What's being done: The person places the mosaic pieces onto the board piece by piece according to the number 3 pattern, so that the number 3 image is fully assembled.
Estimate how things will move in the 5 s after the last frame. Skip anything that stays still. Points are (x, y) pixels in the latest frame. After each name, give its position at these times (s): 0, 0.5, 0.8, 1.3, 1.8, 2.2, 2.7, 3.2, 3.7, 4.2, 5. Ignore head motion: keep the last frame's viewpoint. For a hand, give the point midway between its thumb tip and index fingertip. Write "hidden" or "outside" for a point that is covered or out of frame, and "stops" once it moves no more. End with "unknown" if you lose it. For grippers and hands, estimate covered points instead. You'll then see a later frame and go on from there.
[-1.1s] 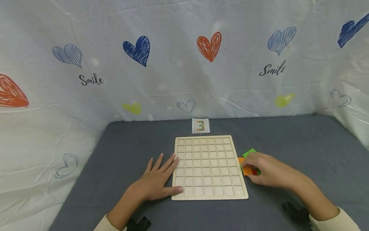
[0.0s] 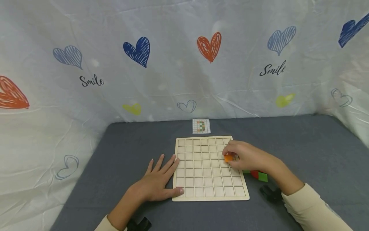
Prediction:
orange square tile: (229, 158) (222, 154) (219, 152) (211, 148) (204, 147) (200, 148) stops
right hand: (225, 160) (219, 156) (215, 154) (208, 150) (201, 150) (196, 150) (193, 150) (196, 151) (208, 166) (228, 178) (246, 175)

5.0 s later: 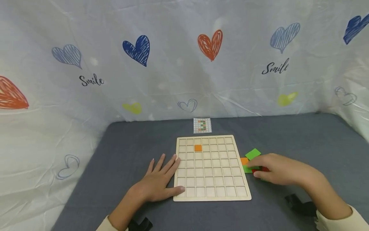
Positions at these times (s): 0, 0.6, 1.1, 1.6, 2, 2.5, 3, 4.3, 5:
green square tile: (255, 152) (255, 152) (255, 152) (256, 153) (260, 155) (261, 154) (259, 153) (231, 148) (217, 148)
right hand: (247, 175) (256, 168) (260, 162) (255, 157) (259, 157) (259, 156) (257, 155) (230, 150) (216, 149)

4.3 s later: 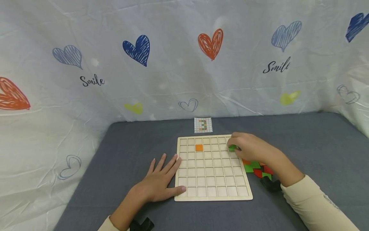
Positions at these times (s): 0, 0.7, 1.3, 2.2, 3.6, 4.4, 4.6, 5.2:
green square tile: (232, 148) (218, 148) (209, 147) stops
red quarter-circle tile: (268, 170) hidden hidden hidden (267, 170) (273, 164) (273, 163) (270, 161)
right hand: (231, 150) (218, 149) (209, 149) (208, 150) (265, 172) (269, 167) (269, 166) (266, 165)

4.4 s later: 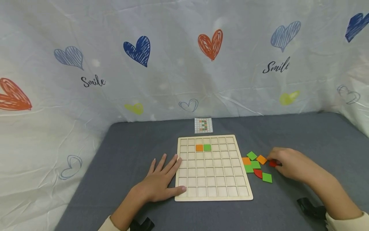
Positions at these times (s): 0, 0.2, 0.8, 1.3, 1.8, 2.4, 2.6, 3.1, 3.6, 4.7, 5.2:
red quarter-circle tile: (273, 164) (273, 163) (271, 161) (271, 159) (264, 154) (251, 148) (247, 147) (239, 146) (229, 146) (219, 148) (216, 148)
right hand: (269, 167) (269, 166) (267, 165) (268, 162) (261, 157) (248, 152) (246, 151) (236, 150) (228, 149) (219, 149) (216, 150)

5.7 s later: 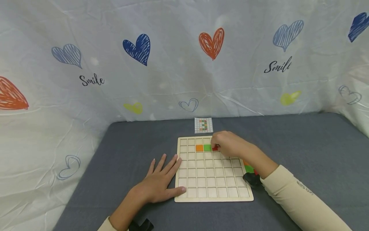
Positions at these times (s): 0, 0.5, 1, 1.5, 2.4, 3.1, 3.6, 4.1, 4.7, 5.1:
green square tile: (251, 157) (251, 157) (251, 157) (251, 157) (252, 157) (252, 155) (247, 154) (240, 154) (233, 155) (227, 156)
right hand: (216, 149) (218, 150) (218, 153) (242, 151) (250, 158) (250, 157) (245, 157) (237, 156) (229, 158) (225, 158)

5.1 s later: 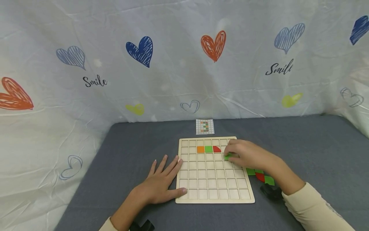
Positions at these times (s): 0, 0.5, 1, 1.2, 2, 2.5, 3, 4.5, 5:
green square tile: (228, 158) (221, 158) (219, 158) stops
orange square tile: hidden hidden hidden hidden hidden (263, 162) (264, 161) (253, 160) (246, 160)
right hand: (226, 160) (220, 159) (219, 158) (219, 159) (232, 162) (252, 164) (260, 164) (251, 163) (244, 163)

